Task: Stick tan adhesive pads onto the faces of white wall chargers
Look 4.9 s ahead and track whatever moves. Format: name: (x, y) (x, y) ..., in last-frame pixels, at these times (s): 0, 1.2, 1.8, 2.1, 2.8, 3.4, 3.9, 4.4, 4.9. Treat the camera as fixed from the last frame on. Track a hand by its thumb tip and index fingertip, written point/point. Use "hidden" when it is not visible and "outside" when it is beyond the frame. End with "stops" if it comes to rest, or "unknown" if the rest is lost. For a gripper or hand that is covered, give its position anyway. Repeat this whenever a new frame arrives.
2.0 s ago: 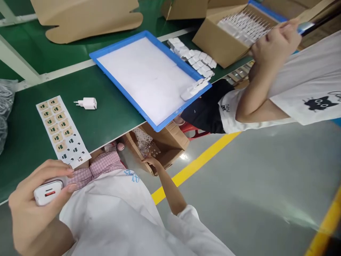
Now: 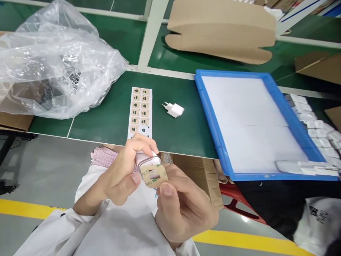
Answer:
tan adhesive pad: (155, 176) (155, 174) (155, 172) (154, 171) (150, 164) (146, 165) (149, 165) (148, 168) (147, 169)
left hand: (149, 177)/(155, 159) (152, 176)/(156, 162) (152, 173)/(156, 159) (153, 173)/(156, 159) (146, 168)/(151, 155) (141, 167)/(146, 155) (144, 164)/(150, 155) (140, 163)/(145, 157) (140, 165)/(146, 158)
right hand: (162, 179)/(155, 191) (162, 177)/(155, 187) (162, 176)/(154, 186) (160, 175)/(153, 184) (153, 165)/(153, 178) (154, 164)/(154, 180) (158, 166)/(159, 185) (157, 175)/(166, 170) (158, 173)/(159, 184)

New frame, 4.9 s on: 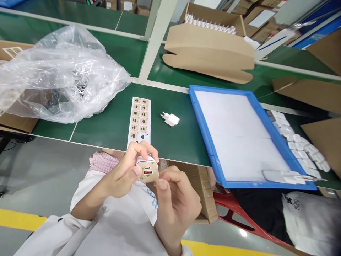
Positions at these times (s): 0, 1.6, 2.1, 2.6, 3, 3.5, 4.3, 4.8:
white wall charger: (147, 166) hidden hidden hidden (173, 144) (183, 148) (162, 136) (142, 133)
tan adhesive pad: (148, 171) hidden hidden hidden (173, 146) (183, 150) (162, 141) (143, 135)

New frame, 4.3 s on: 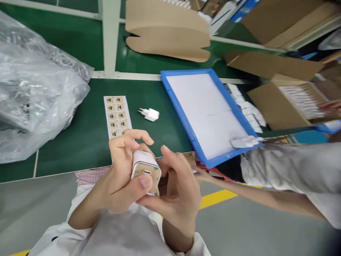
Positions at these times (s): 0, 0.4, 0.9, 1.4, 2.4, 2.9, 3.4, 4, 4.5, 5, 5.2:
white wall charger: (145, 168) (119, 163) (128, 164) (140, 168) (145, 169) (146, 168) (153, 164) (150, 159) (241, 141) (242, 138) hidden
tan adhesive pad: (146, 177) (120, 166) (129, 167) (139, 170) (146, 173) (147, 171) (155, 167) (149, 159) hidden hidden hidden
left hand: (153, 174)/(141, 151) (122, 162)/(127, 142) (120, 151)/(142, 144) (125, 151)/(148, 140) unknown
right hand: (139, 193)/(159, 149) (119, 164)/(119, 149) (126, 159)/(129, 147) (119, 172)/(124, 158) (143, 172)/(142, 149) (139, 172)/(140, 148) (146, 173)/(148, 144) (144, 161)/(157, 140) (235, 142)/(236, 137) (245, 136)/(243, 135) (204, 122)/(207, 115)

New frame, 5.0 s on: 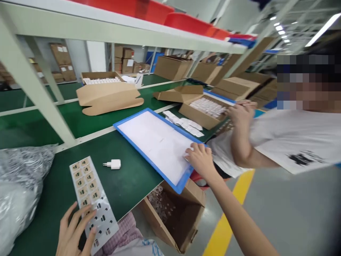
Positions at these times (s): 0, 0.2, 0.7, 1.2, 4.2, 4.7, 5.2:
white wall charger: (115, 164) (115, 164) (93, 212) outside (89, 225) (84, 219) (59, 229)
tan adhesive pad: (85, 202) (85, 202) hidden hidden hidden hidden (89, 225)
white sheet of adhesive pads: (92, 200) (92, 200) (92, 200) (92, 200) (92, 200) (81, 216) (54, 236)
right hand: (187, 154)/(187, 153) (154, 157)/(155, 150) (93, 213)/(85, 204) (84, 226)/(82, 207) unknown

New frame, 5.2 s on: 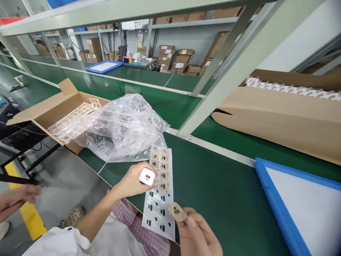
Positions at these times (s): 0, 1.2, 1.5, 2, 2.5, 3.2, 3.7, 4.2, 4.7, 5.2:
white wall charger: (147, 177) (144, 193) (143, 199) (144, 197) (160, 215) (158, 214) (158, 216) (158, 217) (164, 208) (192, 253)
tan adhesive pad: (177, 212) (170, 208) (167, 207) (176, 211) (175, 224) (171, 225) (163, 225) (161, 226) (199, 234) (272, 252)
left hand: (158, 184)/(154, 176) (163, 200)/(156, 193) (160, 205)/(155, 198) (162, 203)/(156, 193) (163, 221)/(176, 221) (150, 210)/(172, 206) (152, 222)/(165, 213) (153, 224)/(166, 216) (167, 229)/(173, 197) outside/(201, 235)
right hand: (185, 210)/(183, 220) (176, 211)/(175, 213) (173, 212)/(172, 215) (180, 215)/(179, 226) (176, 230)/(173, 246) (173, 233)/(171, 251) (166, 232)/(168, 252) (164, 234)/(164, 252) (195, 239)/(187, 251) outside

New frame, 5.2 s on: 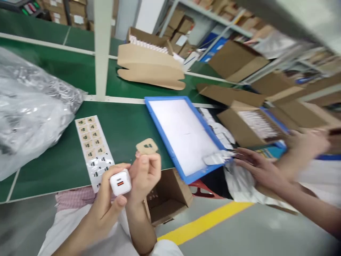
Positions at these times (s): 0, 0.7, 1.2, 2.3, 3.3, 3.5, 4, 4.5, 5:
white wall charger: (120, 183) (107, 185) (104, 187) (105, 184) (107, 180) (106, 180) (107, 181) (106, 180) (106, 174)
tan adhesive pad: (147, 146) (116, 189) (110, 188) (110, 186) (110, 182) (110, 182) (109, 183) (106, 181) (106, 175)
left hand: (121, 194)/(123, 167) (107, 203)/(116, 172) (99, 200)/(114, 174) (104, 196)/(116, 171) (107, 190)/(115, 169) (107, 191)/(115, 169) (107, 192)/(114, 170) (103, 190)/(113, 169) (96, 187)/(112, 165)
right hand: (143, 154)/(139, 163) (121, 193)/(124, 203) (113, 192)/(118, 203) (113, 189)/(118, 202) (112, 185)/(119, 198) (112, 186)/(118, 198) (112, 187)/(119, 200) (112, 185)/(119, 183) (115, 173)/(108, 165)

